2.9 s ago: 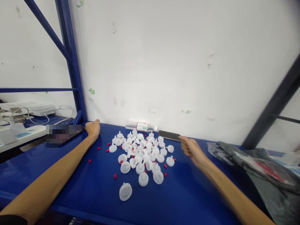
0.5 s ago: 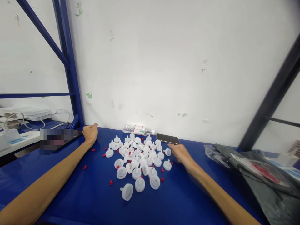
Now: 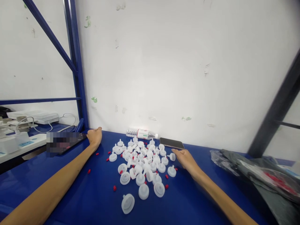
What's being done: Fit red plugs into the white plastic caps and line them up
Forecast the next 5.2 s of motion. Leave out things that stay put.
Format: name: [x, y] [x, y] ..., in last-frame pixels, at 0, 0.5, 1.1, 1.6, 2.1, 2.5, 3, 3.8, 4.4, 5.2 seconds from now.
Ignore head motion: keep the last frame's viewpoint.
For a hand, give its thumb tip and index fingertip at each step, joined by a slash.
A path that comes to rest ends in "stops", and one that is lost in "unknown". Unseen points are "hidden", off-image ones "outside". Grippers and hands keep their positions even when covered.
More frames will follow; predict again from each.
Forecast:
white plastic cap: [172, 157] [172, 157] [172, 157] [172, 156] [172, 156] [176, 153] [175, 151] [171, 151] [155, 161] [147, 174]
small red plug: [114, 188] [114, 188] [114, 188] [114, 188] [114, 188] [114, 188] [115, 185] [116, 179] [133, 164] [141, 170]
left hand: [102, 127]/[98, 127] [104, 129]/[101, 128] [116, 137]/[114, 135] [116, 139]/[114, 136] unknown
right hand: [172, 149]/[182, 159] [172, 149]/[182, 158] [172, 150]/[177, 165] [172, 150]/[174, 153] [170, 155]/[172, 157] [173, 152]/[174, 155] [172, 150]/[173, 154] [168, 151]/[168, 147] [157, 165]/[155, 153] [151, 180]/[147, 165]

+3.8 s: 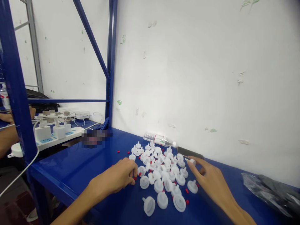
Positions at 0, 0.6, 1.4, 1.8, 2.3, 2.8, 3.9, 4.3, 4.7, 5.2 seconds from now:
white plastic cap: [192, 162] [178, 169] [171, 180] [173, 182] [127, 174] [125, 171] stops
small red plug: [135, 179] [153, 168] [163, 175] [150, 172] [136, 169] [124, 166] stops
white plastic cap: [180, 202] [180, 202] [180, 202] [180, 202] [180, 202] [180, 202] [182, 202] [180, 195] [173, 190] [168, 201]
small red plug: [113, 166] [113, 166] [113, 166] [113, 166] hidden hidden hidden [112, 157] [141, 182] [155, 185]
left hand: [132, 182]/[134, 181] [154, 172]/[157, 172] [163, 176]/[171, 176] [167, 176]/[170, 178] [126, 167]/[125, 173] [115, 166]/[119, 160] [114, 165]/[115, 166] [114, 160]/[113, 161] [137, 187]/[138, 186] [152, 190]/[155, 185]
right hand: [190, 162]/[188, 158] [179, 174]/[177, 161] [174, 188]/[170, 172] [173, 191]/[170, 170] [186, 176]/[177, 169] [184, 178]/[175, 173] [177, 202]/[178, 201] [174, 187]/[176, 193] [170, 195]/[170, 186] [171, 200]/[168, 198]

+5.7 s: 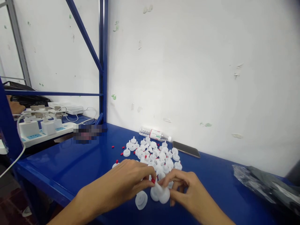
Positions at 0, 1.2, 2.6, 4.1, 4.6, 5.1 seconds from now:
white plastic cap: [163, 194] [165, 198] [120, 192] hidden hidden hidden
small red plug: [153, 181] hidden [122, 183] hidden hidden hidden
white plastic cap: [142, 200] [142, 200] [142, 200] hidden hidden [147, 169]
left hand: [153, 186]/[153, 186] [157, 192]/[163, 196] [119, 181]/[120, 188] [135, 191]/[148, 185] [136, 180]/[151, 179] [137, 172]/[151, 169]
right hand: [164, 192]/[161, 190] [163, 195]/[163, 193] [174, 164]/[172, 164] [170, 167]/[172, 173] [171, 170]/[171, 175] [170, 179]/[170, 178]

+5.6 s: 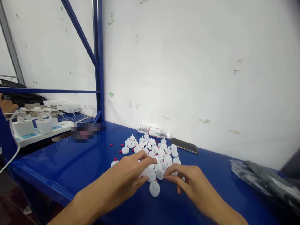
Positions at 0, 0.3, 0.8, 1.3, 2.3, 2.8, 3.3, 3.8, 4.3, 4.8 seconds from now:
white plastic cap: [149, 171] [156, 178] [159, 188] [133, 148] [112, 155] stops
small red plug: [165, 178] [165, 178] [151, 159] [139, 142] [112, 150] stops
white plastic cap: [155, 189] [155, 189] [155, 189] [155, 189] [155, 189] [154, 192] [143, 171] [151, 175] [157, 184] [162, 194]
small red plug: hidden hidden hidden [156, 180] [156, 180] [157, 182] [156, 182] [163, 173] [167, 183] [144, 155]
left hand: [144, 178]/[158, 168] [153, 186]/[167, 176] [164, 202]/[177, 184] [138, 152]/[140, 144] [115, 157]/[119, 148] [156, 206]/[160, 183] [142, 178]/[150, 173] [150, 182]/[156, 171] [156, 194]/[167, 184] [162, 203]/[177, 190]
right hand: [166, 176]/[164, 182] [164, 180]/[166, 179] [165, 186]/[173, 177] [171, 167]/[170, 165] [160, 189]/[156, 177] [155, 192]/[156, 193] [161, 184]/[156, 183] [161, 175]/[162, 177] [164, 187]/[167, 178] [162, 197]/[171, 180]

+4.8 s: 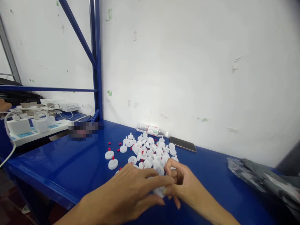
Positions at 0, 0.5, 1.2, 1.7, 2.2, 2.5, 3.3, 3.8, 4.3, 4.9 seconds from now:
white plastic cap: [159, 191] [122, 139] [102, 152] stops
small red plug: [141, 153] [126, 135] [102, 146] stops
white plastic cap: [159, 171] [159, 171] [159, 171] [159, 171] [158, 176] [151, 169] [152, 173] [153, 173] [157, 177] [139, 151]
small red plug: [175, 186] [175, 186] [175, 186] [175, 186] [175, 186] [175, 186] [167, 172] [167, 171] [166, 174] [141, 146]
left hand: [159, 201]/[174, 187] [127, 143]/[130, 132] [103, 154]/[109, 147] [110, 143]/[114, 135] [146, 183]/[168, 168] [147, 174]/[156, 165] [151, 177]/[159, 170] [151, 176]/[162, 168] [153, 182]/[166, 174] [139, 156]/[141, 146]
right hand: [159, 195]/[168, 178] [166, 163]/[174, 169] [169, 157]/[178, 166] [162, 172]/[163, 172] [160, 176]/[163, 178] [171, 176]/[173, 180] [164, 174]/[164, 172] [165, 174]/[167, 171] [164, 181]/[166, 174] [165, 171]/[170, 167]

